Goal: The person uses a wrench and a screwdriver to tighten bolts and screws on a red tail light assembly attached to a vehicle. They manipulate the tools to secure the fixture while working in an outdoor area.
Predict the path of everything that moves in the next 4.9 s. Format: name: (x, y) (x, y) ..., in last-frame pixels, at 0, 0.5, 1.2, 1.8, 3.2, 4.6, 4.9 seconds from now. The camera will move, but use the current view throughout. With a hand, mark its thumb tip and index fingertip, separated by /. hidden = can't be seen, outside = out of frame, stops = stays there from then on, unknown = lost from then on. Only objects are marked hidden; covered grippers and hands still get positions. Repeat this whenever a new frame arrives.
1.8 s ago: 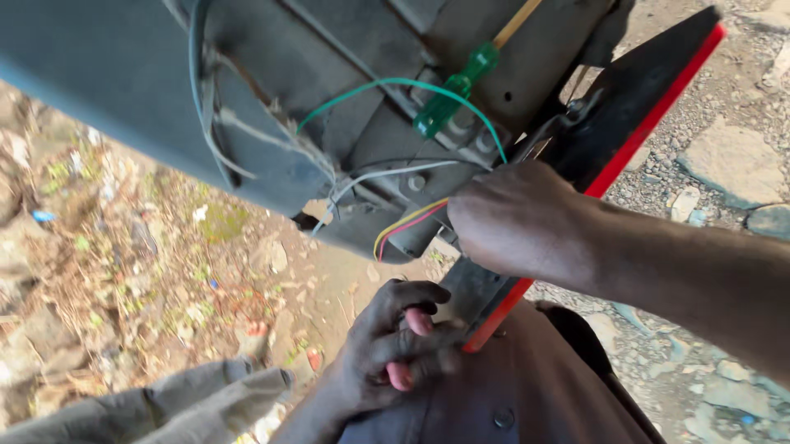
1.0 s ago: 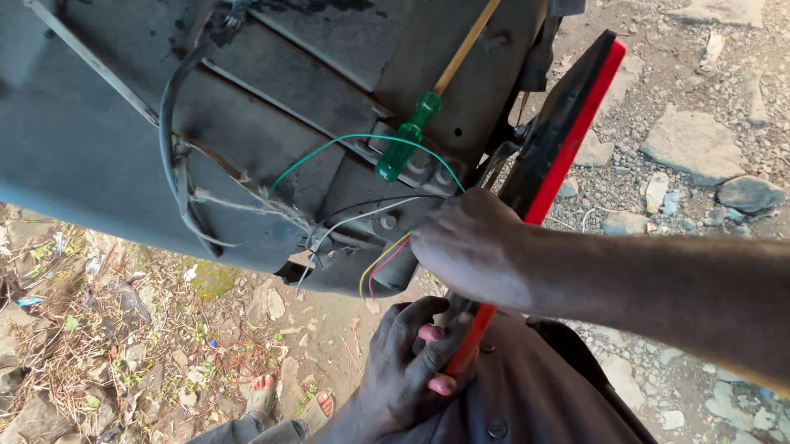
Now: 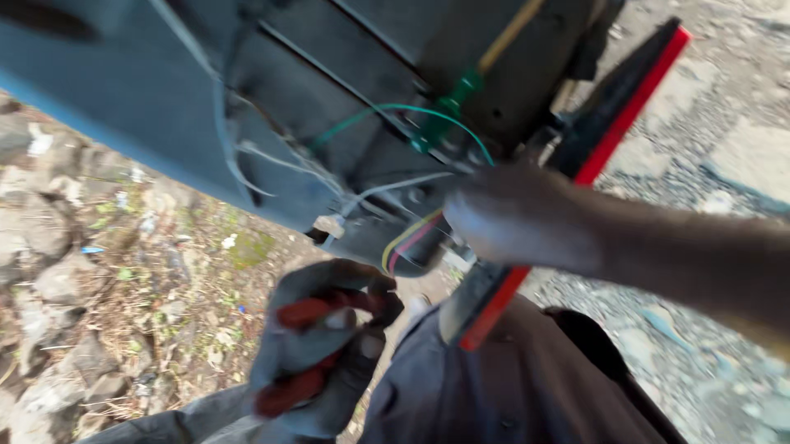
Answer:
red-handled pliers: (323, 339) (369, 225) (530, 145) (533, 128) (416, 333) (476, 203) (413, 259)
red and black tail light: (574, 166) (566, 187) (575, 179) (576, 177) (555, 188) (563, 186) (562, 187)
left hand: (391, 331)/(381, 317) (412, 224)/(417, 181) (511, 204)/(583, 127) (566, 187)/(569, 110) (484, 312)/(496, 253) (512, 256)/(520, 159) (467, 298)/(442, 232)
right hand: (475, 226)/(474, 224) (595, 154)/(656, 84) (525, 271)/(543, 204) (527, 273)/(547, 190) (518, 275)/(537, 188) (528, 265)/(525, 203) (533, 271)/(528, 216)

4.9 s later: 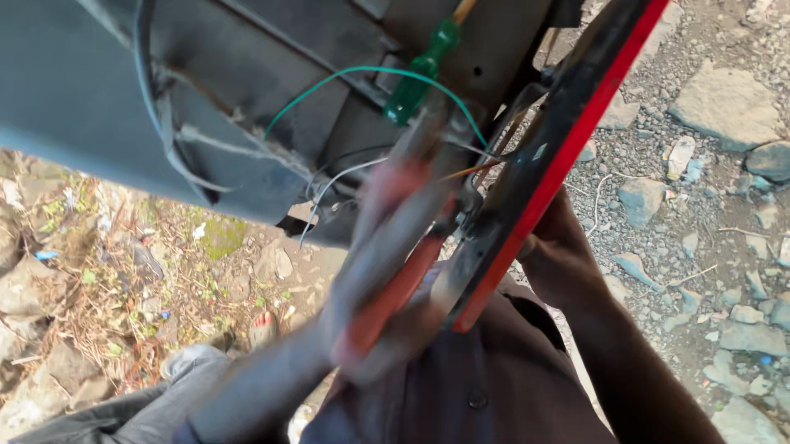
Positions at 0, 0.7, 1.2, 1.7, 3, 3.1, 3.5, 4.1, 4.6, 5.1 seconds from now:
red-handled pliers: (401, 247) (500, 151) (421, 217) (519, 129) (423, 239) (469, 131) (409, 200) (517, 97) (509, 123) (475, 273)
red and black tail light: (553, 150) (558, 150) (554, 158) (569, 142) (544, 147) (550, 143) (544, 153) (553, 143) (536, 155) (529, 160)
left hand: (463, 281)/(433, 216) (515, 222)/(512, 113) (464, 263)/(454, 156) (568, 181)/(568, 70) (462, 283)/(468, 169) (497, 222)/(495, 113) (435, 257)/(436, 162) (539, 174)/(577, 32) (547, 163)/(545, 65) (502, 247)/(520, 179)
right hand: (526, 242)/(516, 183) (528, 235)/(511, 187) (528, 245)/(513, 186) (528, 245)/(502, 190) (515, 247)/(508, 168) (516, 242)/(509, 163) (512, 245)/(507, 170) (524, 243)/(518, 177) (507, 240)/(498, 167) (500, 240)/(504, 163)

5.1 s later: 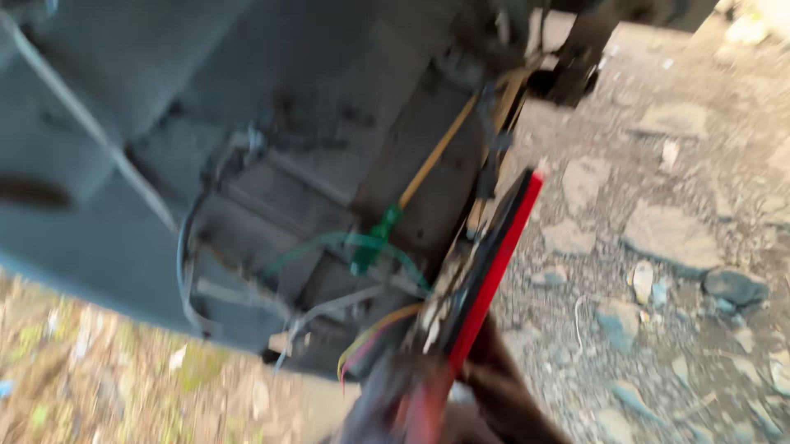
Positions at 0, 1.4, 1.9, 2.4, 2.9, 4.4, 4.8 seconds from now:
red-handled pliers: (426, 405) (459, 274) (467, 255) (466, 285) (305, 398) (254, 423) (254, 404)
red and black tail light: (481, 296) (498, 274) (508, 268) (508, 275) (482, 299) (490, 309) (485, 314)
left hand: (450, 379)/(458, 319) (469, 330)/(458, 264) (474, 325)/(472, 263) (468, 362)/(468, 273) outside/(291, 384) (282, 435)/(292, 420) (312, 394)/(330, 354)
right hand: (459, 371)/(465, 297) (475, 364)/(458, 308) (473, 368)/(454, 309) (487, 372)/(464, 309) (462, 385)/(485, 305) (507, 367)/(423, 330) (469, 362)/(415, 331)

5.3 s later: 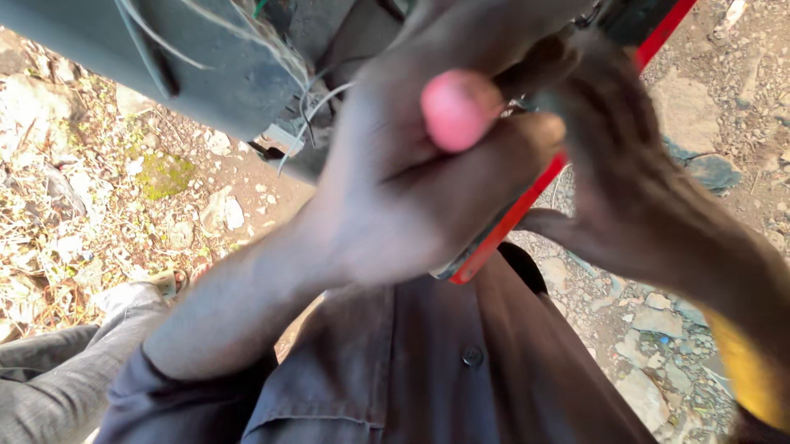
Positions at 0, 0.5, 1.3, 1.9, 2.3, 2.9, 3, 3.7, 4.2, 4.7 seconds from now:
red-handled pliers: (463, 109) (596, 33) (441, 223) (509, 109) (454, 216) (472, 155) (538, 106) (420, 211) (400, 280) (436, 257)
red and black tail light: (555, 154) (498, 217) (498, 217) (498, 217) (511, 178) (525, 138) (528, 151) (529, 128) (539, 119) (544, 124)
left hand: (524, 123)/(538, 66) (637, 61)/(631, 58) (525, 197)/(535, 167) (515, 160)/(521, 110) (522, 202)/(545, 151) (526, 190)/(554, 79) (569, 137)/(589, 61) (502, 171)/(523, 90) (473, 214)/(497, 148) (463, 252)/(507, 173)
right hand: (525, 204)/(541, 85) (628, 130)/outside (383, 237)/(430, 132) (482, 158)/(539, 59) (350, 169)/(382, 16) (534, 173)/(585, 114) (516, 178)/(554, 126) (520, 177)/(557, 118) (519, 177)/(558, 126) (523, 175)/(557, 130)

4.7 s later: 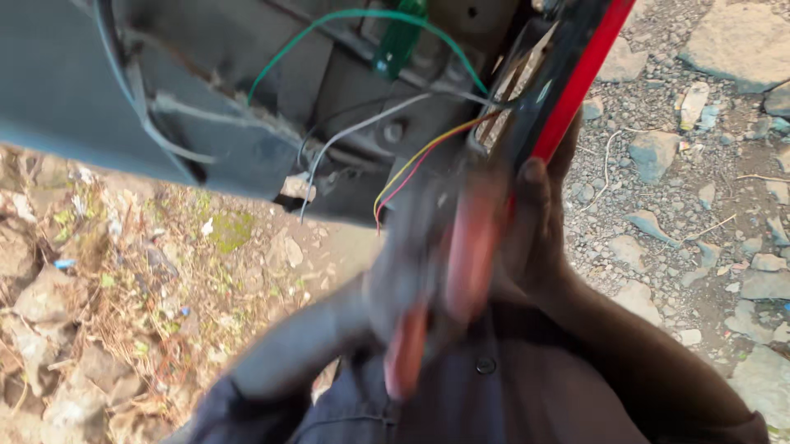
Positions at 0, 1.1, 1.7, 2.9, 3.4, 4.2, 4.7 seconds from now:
red-handled pliers: (451, 271) (416, 277) (527, 93) (436, 276) (362, 291) (464, 104) (487, 126)
red and black tail light: (549, 111) (547, 116) (570, 82) (503, 126) (534, 124) (522, 145) (519, 180)
left hand: (478, 261)/(501, 178) (471, 277)/(455, 209) (534, 150)/(555, 30) (464, 294)/(446, 237) (405, 291)/(407, 263) (469, 150)/(499, 69) (511, 160)/(507, 62)
right hand: (535, 169)/(565, 113) (537, 175)/(568, 106) (549, 161)/(550, 109) (498, 188)/(472, 160) (514, 200)/(464, 156) (496, 167)/(466, 120) (481, 198)/(450, 121)

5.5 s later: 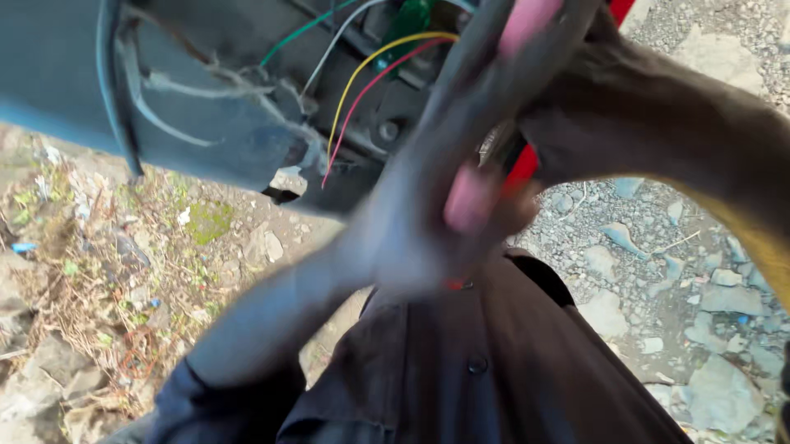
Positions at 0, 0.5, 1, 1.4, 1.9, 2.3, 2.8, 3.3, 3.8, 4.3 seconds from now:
red-handled pliers: (491, 130) (418, 287) (559, 26) (397, 255) (433, 257) (414, 213) (430, 303) (572, 75) (386, 245) (470, 215)
red and black tail light: (537, 136) (532, 137) (522, 167) (527, 139) (527, 137) (525, 140) (524, 143) (469, 244) (521, 144) (523, 138)
left hand: (508, 201)/(528, 72) (444, 334)/(452, 321) (552, 102)/(552, 31) (412, 329)/(420, 243) (449, 270)/(447, 206) (454, 275)/(457, 157) (466, 357)/(471, 313) (581, 154)/(591, 80) (404, 310)/(419, 228) (468, 244)/(526, 121)
right hand: (492, 177)/(472, 107) (505, 201)/(471, 65) (519, 184)/(482, 79) (512, 185)/(480, 66) (512, 183)/(480, 64) (508, 198)/(474, 70) (508, 183)/(474, 61) (503, 206)/(474, 69) (509, 193)/(483, 55) (515, 177)/(469, 60)

